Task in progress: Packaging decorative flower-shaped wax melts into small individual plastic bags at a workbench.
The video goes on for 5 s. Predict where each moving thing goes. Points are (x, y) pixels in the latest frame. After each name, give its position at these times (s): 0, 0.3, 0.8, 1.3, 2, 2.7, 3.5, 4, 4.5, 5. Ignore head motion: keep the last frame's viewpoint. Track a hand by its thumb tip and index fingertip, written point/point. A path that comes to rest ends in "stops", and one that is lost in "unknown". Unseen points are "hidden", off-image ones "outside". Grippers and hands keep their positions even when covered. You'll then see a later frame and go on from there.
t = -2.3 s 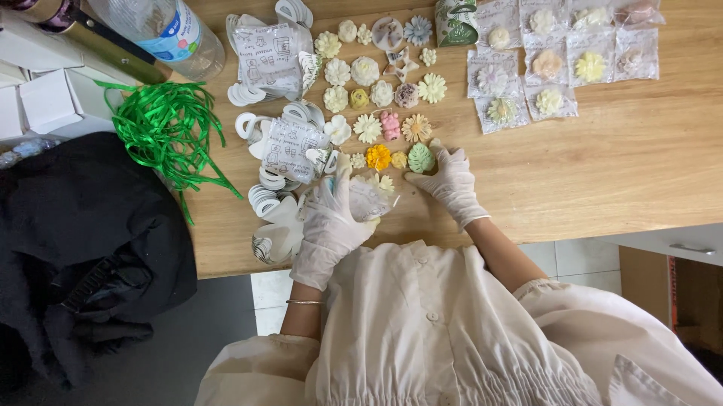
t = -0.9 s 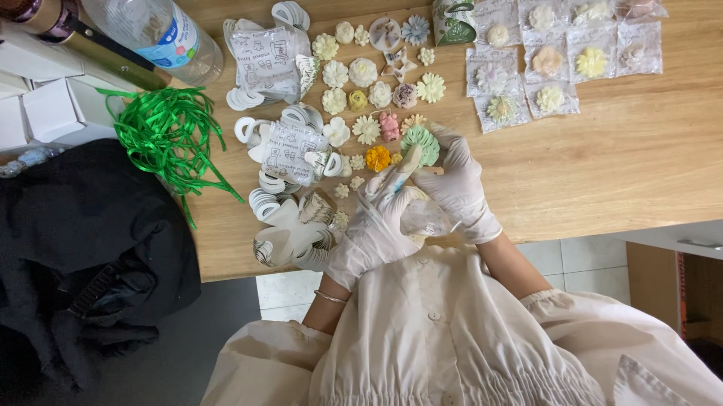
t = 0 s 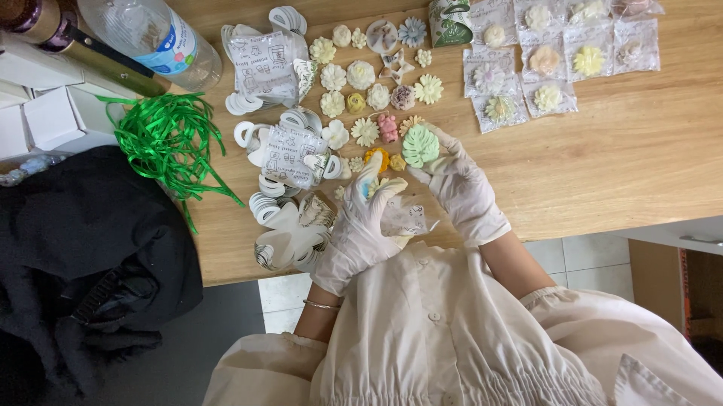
green leaf-shaped wax melt: (420, 145) (423, 145) (421, 145) (417, 156) (435, 151) (425, 147) (460, 134) (458, 132) (467, 143) (459, 140)
right hand: (451, 164)/(428, 127) (447, 150)/(431, 122) (442, 160)/(429, 136) (443, 154)/(427, 146) (460, 136)/(435, 130) (440, 165)/(430, 119) (483, 131)/(454, 115) (477, 128)/(449, 118) (468, 136)/(453, 145) (498, 133)/(441, 128)

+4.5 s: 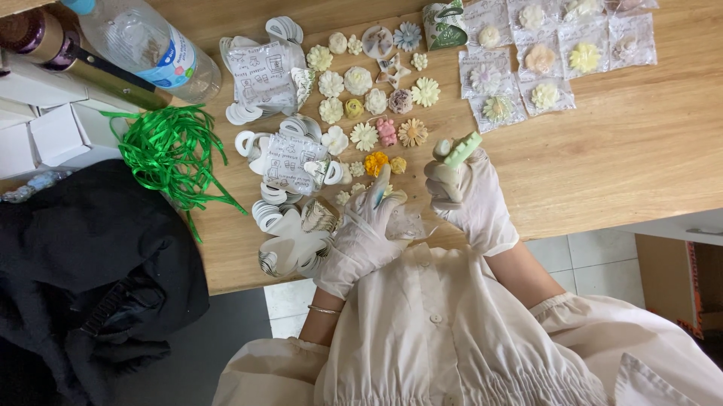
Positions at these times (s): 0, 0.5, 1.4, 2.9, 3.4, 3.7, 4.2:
green leaf-shaped wax melt: (462, 150) (453, 148) (440, 155) (434, 148) (417, 182) (413, 181) (411, 173)
small printed plastic bag: (408, 223) (407, 223) (408, 224) (379, 200) (390, 192) (397, 196) (390, 190)
left hand: (409, 244)/(400, 196) (409, 243)/(402, 195) (407, 242)/(402, 194) (389, 223)/(356, 157) (393, 223)/(372, 141) (399, 234)/(385, 147) (390, 163)/(326, 107)
right hand: (463, 143)/(447, 152) (491, 139)/(435, 136) (430, 182)/(443, 110) (456, 149)/(439, 126) (436, 167)/(417, 161) (431, 170)/(421, 164) (435, 166)/(426, 157)

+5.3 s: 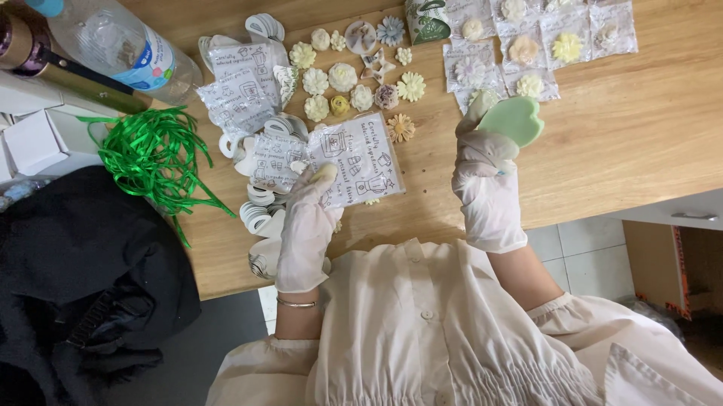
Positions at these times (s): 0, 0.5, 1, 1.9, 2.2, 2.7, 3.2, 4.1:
green leaf-shaped wax melt: (512, 121) (435, 147) (420, 143) (427, 143) (416, 152) (401, 164) (405, 174) (396, 175)
small printed plastic bag: (359, 160) (363, 156) (364, 158) (360, 165) (361, 164) (367, 175) (380, 187) (384, 179)
left hand: (324, 178)/(327, 164) (333, 166)/(337, 151) (355, 171)/(343, 146) (357, 173)/(337, 149) (356, 171)/(340, 149) (355, 181)/(352, 163) (380, 185)/(376, 163) (387, 169)/(399, 160)
right hand: (494, 137)/(484, 115) (459, 139)/(446, 129) (440, 152)/(434, 144) (450, 142)/(421, 132) (437, 147)/(406, 140) (418, 164)/(411, 165) (421, 166)/(424, 161) (438, 163)/(422, 158)

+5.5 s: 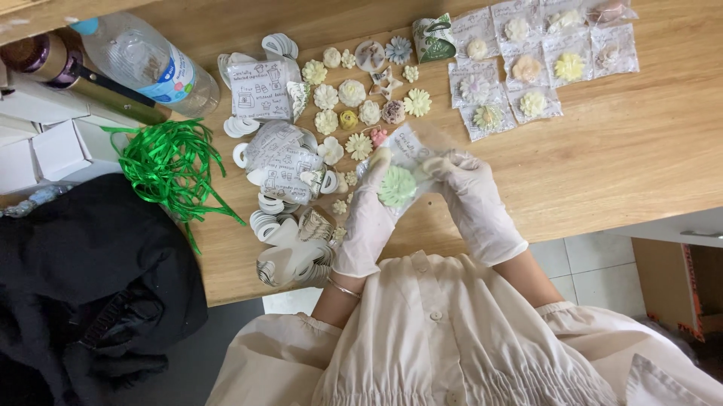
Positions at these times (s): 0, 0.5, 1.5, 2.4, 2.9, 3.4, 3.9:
green leaf-shaped wax melt: (396, 186) (429, 195) (455, 213) (598, 131) (579, 108) stops
small printed plastic bag: (401, 169) (427, 180) (458, 207) (592, 124) (575, 103) stops
left hand: (380, 161)/(392, 149) (412, 170)/(416, 162) (433, 189)/(442, 180) (481, 195)/(476, 167) (521, 149)/(542, 126) (515, 155)/(528, 123) (512, 169)/(526, 145)
right hand: (433, 172)/(425, 166) (440, 161)/(455, 135) (486, 199)/(488, 195) (609, 128)/(614, 123) (590, 100)/(600, 102) (589, 94)/(594, 95) (603, 101)/(621, 97)

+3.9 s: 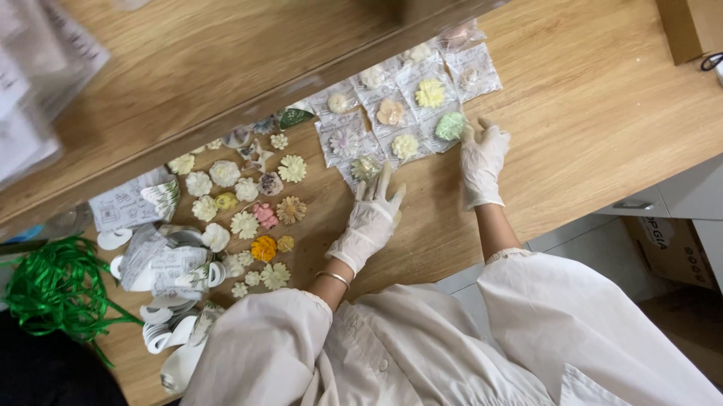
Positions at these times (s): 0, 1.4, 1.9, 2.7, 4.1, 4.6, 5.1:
small printed plastic bag: (145, 257) (100, 255) (224, 263) (224, 267) (263, 298) (265, 288) (279, 303)
left hand: (395, 211)/(402, 185) (80, 281)/(83, 270) (205, 289)/(209, 278) (211, 295)/(217, 280) (232, 325)/(276, 308) (154, 328)/(184, 273) (287, 336)/(220, 269)
right hand: (465, 128)/(482, 121) (298, 271)/(295, 263) (210, 278)/(210, 261) (216, 281)/(218, 264) (274, 292)/(273, 261) (273, 265)/(274, 244) (281, 299)/(263, 254)

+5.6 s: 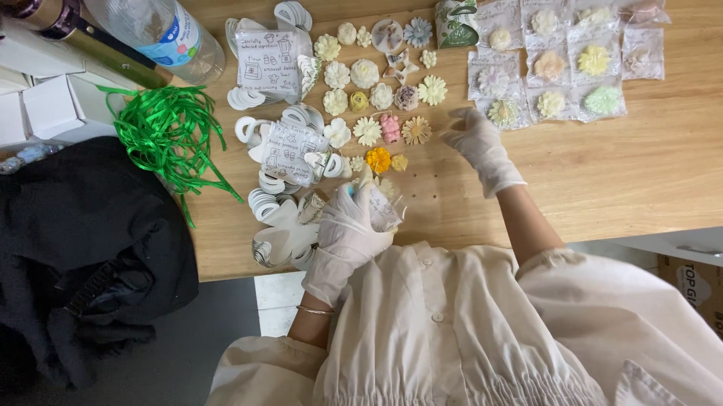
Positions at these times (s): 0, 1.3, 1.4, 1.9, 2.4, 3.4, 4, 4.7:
small printed plastic bag: (383, 208) (389, 193) (389, 193) (391, 188) (390, 184) (383, 187) (388, 188) (408, 199)
peach daisy wax melt: (416, 130) (404, 148) (400, 148) (394, 145) (399, 138) (401, 154) (419, 148) (424, 145)
left hand: (391, 233)/(369, 178) (374, 156)/(385, 162) (373, 152)/(388, 156) (365, 160)/(384, 151) (363, 140)/(398, 130) (372, 142)/(409, 147) (389, 153)/(413, 138) (407, 162)/(416, 135)
right hand: (438, 135)/(446, 112) (403, 176)/(420, 115) (414, 178)/(418, 130) (412, 173)/(411, 138) (435, 144)/(426, 131) (421, 128)/(426, 129) (461, 120)/(411, 108) (448, 137)/(412, 129)

